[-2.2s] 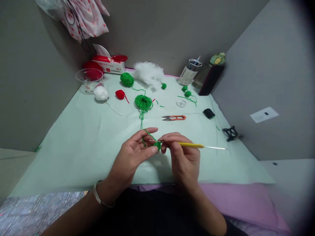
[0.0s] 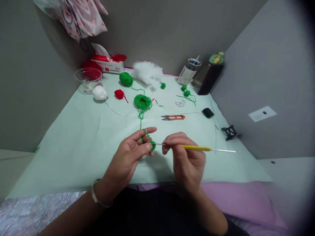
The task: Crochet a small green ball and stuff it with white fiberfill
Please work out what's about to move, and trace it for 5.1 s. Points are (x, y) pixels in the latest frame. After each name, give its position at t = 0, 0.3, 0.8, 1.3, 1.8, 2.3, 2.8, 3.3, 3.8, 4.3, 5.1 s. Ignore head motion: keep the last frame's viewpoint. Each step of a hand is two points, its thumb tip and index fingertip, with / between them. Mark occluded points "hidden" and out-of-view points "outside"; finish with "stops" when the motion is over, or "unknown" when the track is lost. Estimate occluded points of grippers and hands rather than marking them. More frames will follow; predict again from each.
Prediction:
yellow-handled crochet hook: (194, 147) (180, 162) (189, 147) (189, 140) (197, 165) (194, 162) (194, 153) (187, 149) (190, 146) (190, 139) (196, 154)
right hand: (172, 144)/(163, 143) (160, 149)/(153, 144) (169, 142)/(161, 141) (178, 138)/(167, 143) (171, 155)/(160, 153) (167, 151)/(159, 146) (173, 146)/(165, 146) (164, 144)/(157, 142) (173, 142)/(165, 143) (178, 138)/(168, 141) (175, 148)/(163, 149)

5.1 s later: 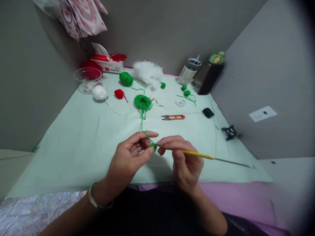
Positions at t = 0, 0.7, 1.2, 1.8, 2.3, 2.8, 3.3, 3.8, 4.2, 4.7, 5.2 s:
yellow-handled crochet hook: (196, 154) (190, 149) (190, 155) (190, 163) (189, 148) (188, 137) (199, 146) (190, 170) (196, 147) (195, 156) (187, 147)
small green crochet piece: (154, 147) (155, 147) (154, 143) (156, 145) (158, 146) (155, 143) (156, 145) (149, 143) (153, 145) (151, 142) (156, 145)
left hand: (156, 146)/(157, 135) (157, 145)/(158, 132) (159, 143)/(158, 130) (156, 140)/(157, 130) (160, 145)/(158, 135) (155, 140)/(155, 130) (156, 143)/(157, 133) (151, 146)/(149, 129) (154, 142)/(153, 126) (156, 139)/(158, 128) (157, 143)/(155, 128)

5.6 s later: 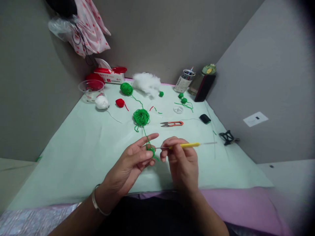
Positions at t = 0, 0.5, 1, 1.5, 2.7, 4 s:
yellow-handled crochet hook: (187, 146) (186, 154) (186, 144) (193, 171) (193, 155) (186, 152)
small green crochet piece: (152, 153) (156, 153) (155, 154) (155, 155) (152, 153) (158, 155)
left hand: (156, 150)/(159, 135) (158, 151)/(157, 138) (155, 150)/(154, 138) (155, 152)/(154, 139) (155, 148)/(154, 134) (159, 150)/(157, 138)
right hand: (175, 143)/(168, 145) (166, 149)/(159, 149) (176, 143)/(166, 147) (169, 161)/(158, 158) (173, 150)/(165, 150) (167, 150)/(160, 149)

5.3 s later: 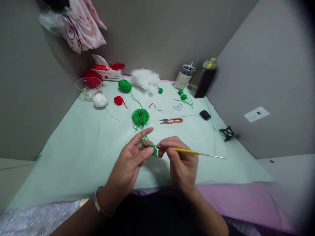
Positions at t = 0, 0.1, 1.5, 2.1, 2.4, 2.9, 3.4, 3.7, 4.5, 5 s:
yellow-handled crochet hook: (186, 151) (183, 154) (183, 155) (183, 146) (183, 144) (185, 149) (182, 150) (184, 150) (185, 144) (193, 148)
left hand: (155, 144)/(151, 128) (156, 145)/(153, 129) (157, 145)/(152, 129) (160, 150)/(156, 132) (161, 151)/(157, 133) (158, 149)/(156, 135) (160, 148)/(157, 135) (158, 147)/(152, 131) (157, 151)/(156, 136) (155, 150)/(157, 137)
right hand: (166, 148)/(161, 146) (163, 150)/(159, 145) (160, 149)/(153, 146) (165, 143)/(160, 143) (168, 142)/(162, 141) (168, 145)/(163, 144) (164, 147)/(159, 145) (167, 146)/(162, 145) (173, 141)/(166, 143) (176, 147)/(168, 150)

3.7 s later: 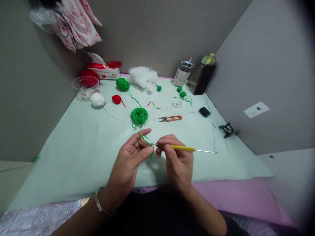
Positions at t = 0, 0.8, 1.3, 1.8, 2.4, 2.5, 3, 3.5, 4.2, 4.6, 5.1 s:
yellow-handled crochet hook: (182, 148) (183, 142) (190, 146) (195, 154) (195, 151) (195, 152) (194, 156) (184, 186) (168, 183) (191, 151) (188, 148)
left hand: (155, 145)/(150, 130) (154, 149)/(153, 134) (153, 148)/(154, 135) (154, 148)/(154, 137) (152, 146)/(153, 139) (151, 146)/(153, 139) (152, 145)/(154, 139) (151, 148)/(149, 139) (155, 148)/(151, 130) (153, 147)/(152, 132) (155, 147)/(154, 134)
right hand: (165, 144)/(159, 143) (170, 139)/(163, 141) (174, 145)/(165, 148) (173, 150)/(164, 151) (174, 149)/(166, 150) (172, 149)/(164, 150) (169, 152)/(162, 155) (159, 160)/(152, 159) (155, 159)/(146, 154) (172, 147)/(164, 148) (169, 144)/(163, 144)

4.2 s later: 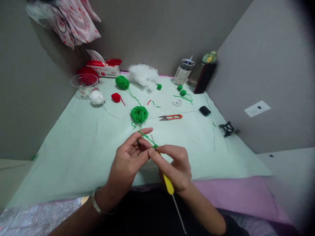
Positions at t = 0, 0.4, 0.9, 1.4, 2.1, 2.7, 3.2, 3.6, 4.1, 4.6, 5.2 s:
yellow-handled crochet hook: (168, 182) (192, 149) (188, 146) (192, 152) (190, 140) (195, 152) (169, 184) (187, 150) (193, 153) (185, 146) (193, 148)
right hand: (155, 157)/(146, 153) (172, 145)/(165, 146) (170, 143)/(163, 142) (171, 145)/(164, 144) (175, 140)/(167, 144) (171, 149)/(162, 150) (155, 156)/(147, 154) (167, 145)/(159, 145) (168, 149)/(162, 146) (167, 145)/(160, 145) (173, 146)/(164, 148)

